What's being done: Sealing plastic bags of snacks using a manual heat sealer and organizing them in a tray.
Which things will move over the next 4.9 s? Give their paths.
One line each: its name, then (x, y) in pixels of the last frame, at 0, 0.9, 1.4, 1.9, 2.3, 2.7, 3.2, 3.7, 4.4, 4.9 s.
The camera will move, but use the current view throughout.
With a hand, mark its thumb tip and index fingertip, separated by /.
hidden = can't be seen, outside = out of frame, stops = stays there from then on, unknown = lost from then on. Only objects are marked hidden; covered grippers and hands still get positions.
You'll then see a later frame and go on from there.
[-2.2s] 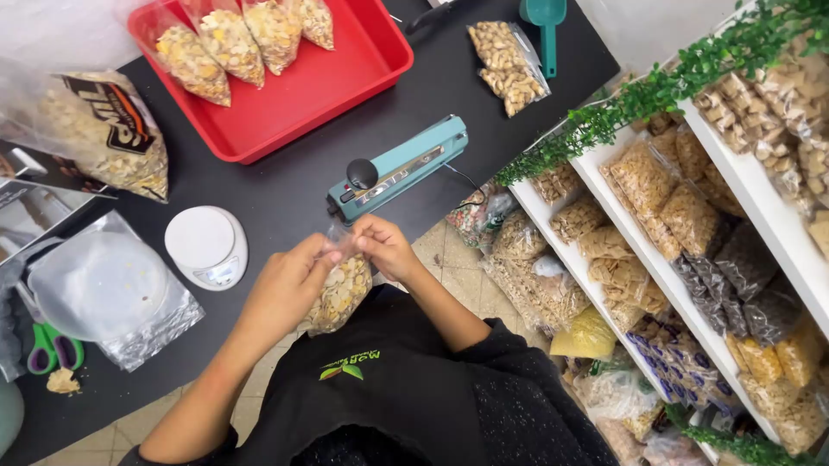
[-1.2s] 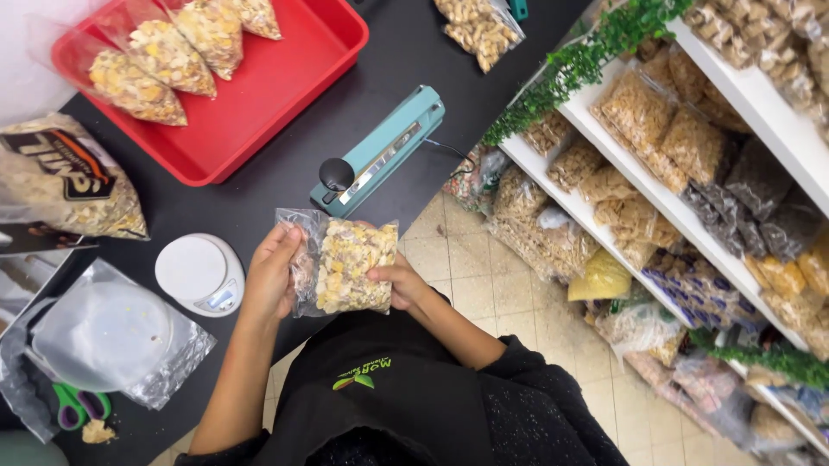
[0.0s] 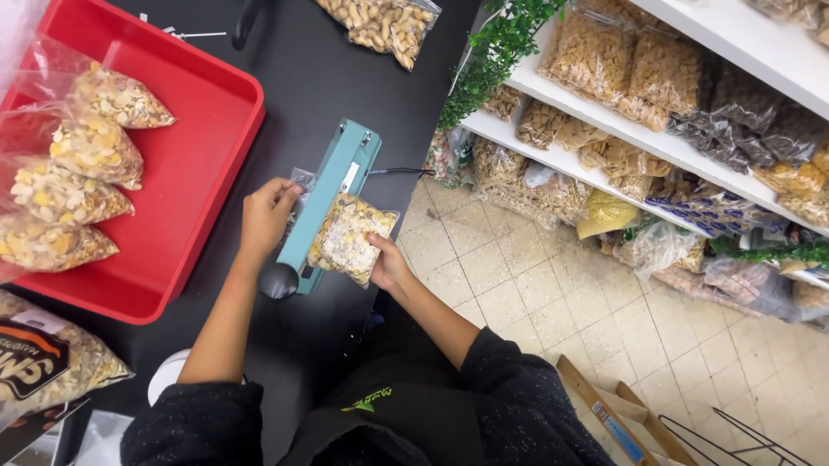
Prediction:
left hand: (299, 192)/(301, 191) (275, 235)/(274, 230) (276, 252)/(271, 242) (272, 253)/(276, 249) (281, 250)/(279, 244) (277, 250)/(279, 251) (265, 242)/(270, 242) (271, 247)/(274, 245) (248, 226)/(251, 230) (307, 181)/(312, 178)
right hand: (366, 233)/(358, 218) (370, 237)/(366, 224) (377, 239)/(372, 230) (373, 238)/(368, 226) (376, 237)/(369, 224) (377, 235)/(373, 224) (373, 232)/(371, 221) (372, 228)/(368, 218) (373, 233)/(371, 220) (379, 228)/(376, 218)

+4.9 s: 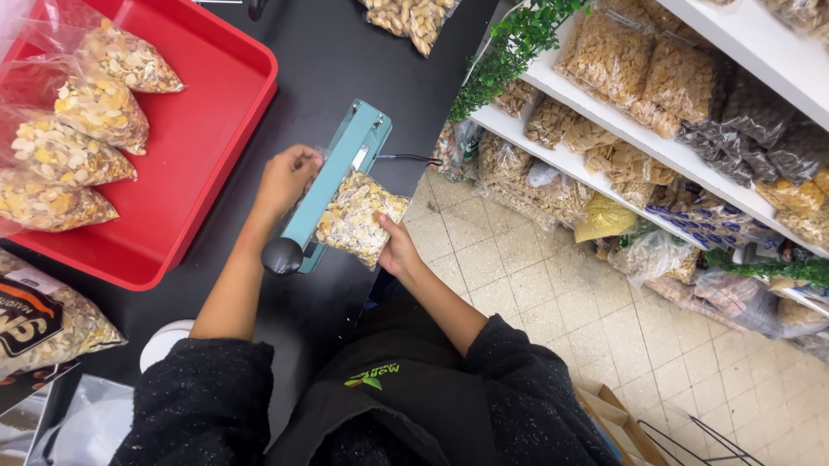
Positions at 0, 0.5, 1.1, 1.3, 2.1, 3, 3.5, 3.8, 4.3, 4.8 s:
left hand: (316, 165)/(321, 161) (307, 156)/(314, 141) (297, 190)/(298, 183) (299, 192)/(291, 183) (321, 149)/(319, 152) (295, 194)/(290, 187) (353, 206)/(339, 155) (350, 200)/(334, 148) (273, 180)/(268, 148) (327, 258)/(318, 219)
right hand: (383, 218)/(380, 207) (378, 218)/(376, 206) (380, 221)/(378, 210) (379, 221)/(378, 210) (386, 205)/(371, 200) (393, 199)/(370, 199) stops

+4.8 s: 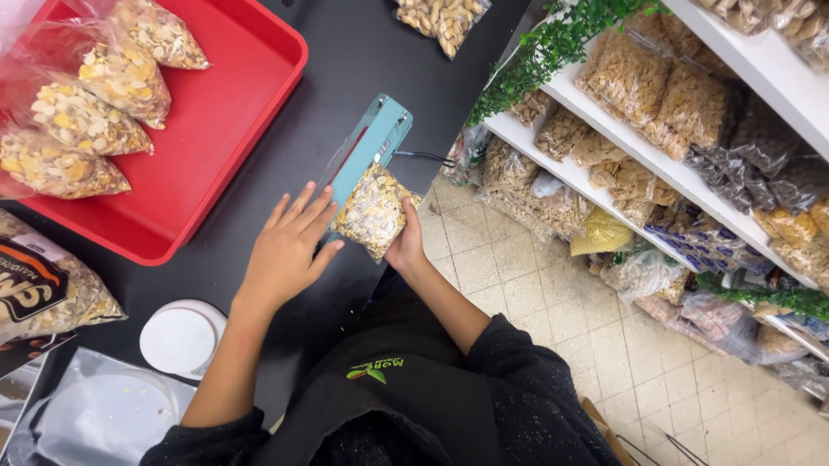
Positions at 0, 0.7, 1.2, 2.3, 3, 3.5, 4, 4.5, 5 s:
small clear bag of cereal mix: (372, 211) (376, 213) (376, 212) (376, 210) (373, 211) (375, 209) (353, 263) (301, 309) (286, 318)
left hand: (343, 246)/(336, 206) (323, 236)/(326, 227) (323, 236)/(324, 225) (322, 236)/(322, 227) (304, 206)/(289, 198) (304, 201)/(288, 192) (283, 293)/(294, 296) (263, 326)/(273, 314) (262, 332)/(265, 330)
right hand: (407, 192)/(382, 189) (410, 194)/(383, 191) (409, 198)/(387, 194) (401, 193)/(381, 189) (394, 200)/(381, 194) (393, 201)/(382, 194) (377, 245)/(356, 240) (334, 303)/(318, 272) (321, 310)/(316, 277)

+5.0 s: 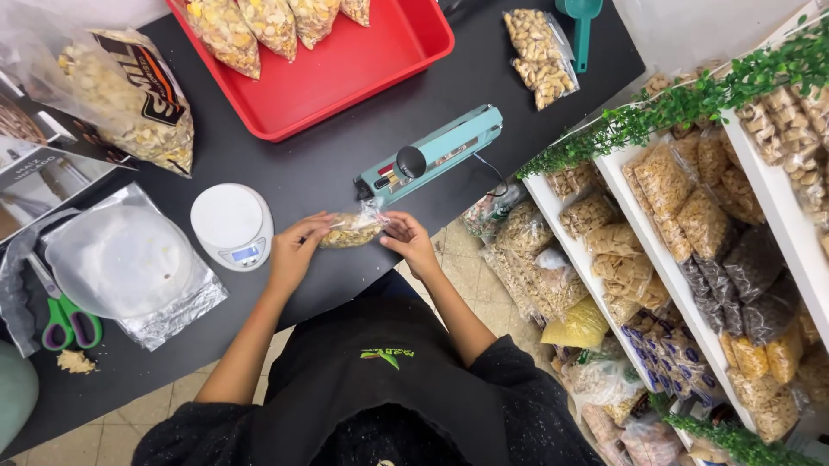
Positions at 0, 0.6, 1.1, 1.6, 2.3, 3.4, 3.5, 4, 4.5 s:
small clear bag of cereal mix: (350, 229) (346, 232) (348, 230) (353, 228) (321, 187) (410, 26) (413, 21) stops
small clear bag of cereal mix: (355, 10) (355, 10) (355, 10) (355, 10) (355, 10) (355, 10) (355, 10) outside outside
left hand: (330, 227)/(333, 227) (320, 227)/(320, 228) (315, 214)/(315, 199) (348, 220)/(345, 215) (323, 165)/(317, 176) outside outside outside outside
right hand: (376, 240)/(384, 211) (378, 228)/(384, 215) (391, 219)/(399, 204) (411, 209)/(420, 195) (434, 192)/(432, 191) (432, 192)/(432, 184) stops

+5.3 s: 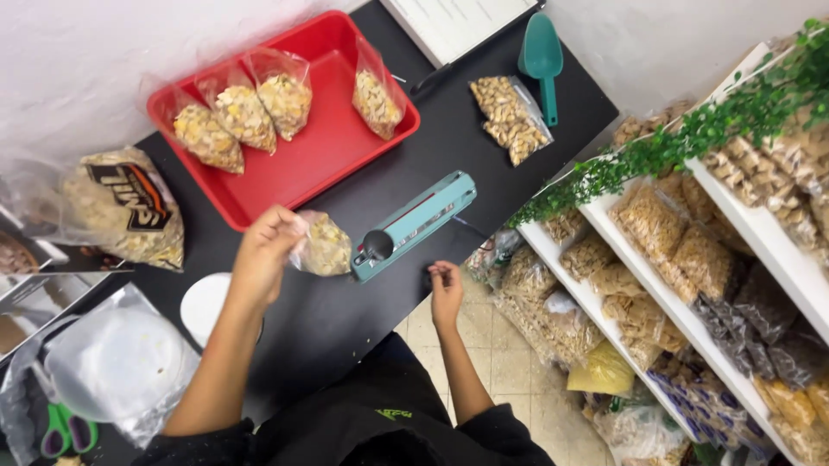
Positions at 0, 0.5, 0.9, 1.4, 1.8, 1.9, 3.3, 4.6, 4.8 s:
small clear bag of cereal mix: (320, 245) (345, 303) (333, 301) (316, 311) (317, 314) (317, 315) (312, 308) (321, 309) (326, 309)
left hand: (303, 231)/(301, 223) (333, 299)/(336, 297) (307, 299)/(312, 292) (302, 303)/(308, 298) (283, 309)/(293, 298) (280, 311)/(290, 301) (263, 312)/(250, 323) (304, 313)/(301, 307) (322, 327)/(325, 293)
right hand: (436, 269)/(437, 261) (339, 335)/(351, 294) (360, 314)/(353, 303) (300, 357)/(314, 353) (341, 325)/(354, 320) (344, 325)/(357, 319) (346, 309)/(354, 312) stops

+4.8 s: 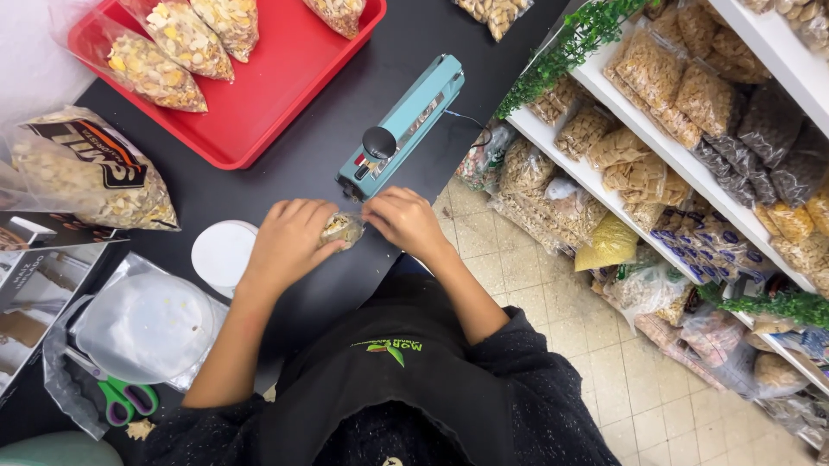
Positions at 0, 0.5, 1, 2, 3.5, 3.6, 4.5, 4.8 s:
small clear bag of cereal mix: (341, 230) (338, 231) (357, 223) (406, 222) (418, 151) stops
left hand: (343, 245)/(337, 211) (340, 218)/(326, 209) (362, 216)/(354, 220) (362, 188)/(369, 192) (374, 115)/(364, 118) (371, 121)/(366, 123) (352, 138)/(341, 129) (371, 114)/(369, 104)
right hand: (365, 215)/(368, 214) (366, 211)/(371, 209) (383, 201)/(384, 195) (428, 215)/(409, 206) (426, 160)/(426, 146) (427, 158)/(425, 145) (435, 150)/(424, 145) (444, 144)/(422, 142)

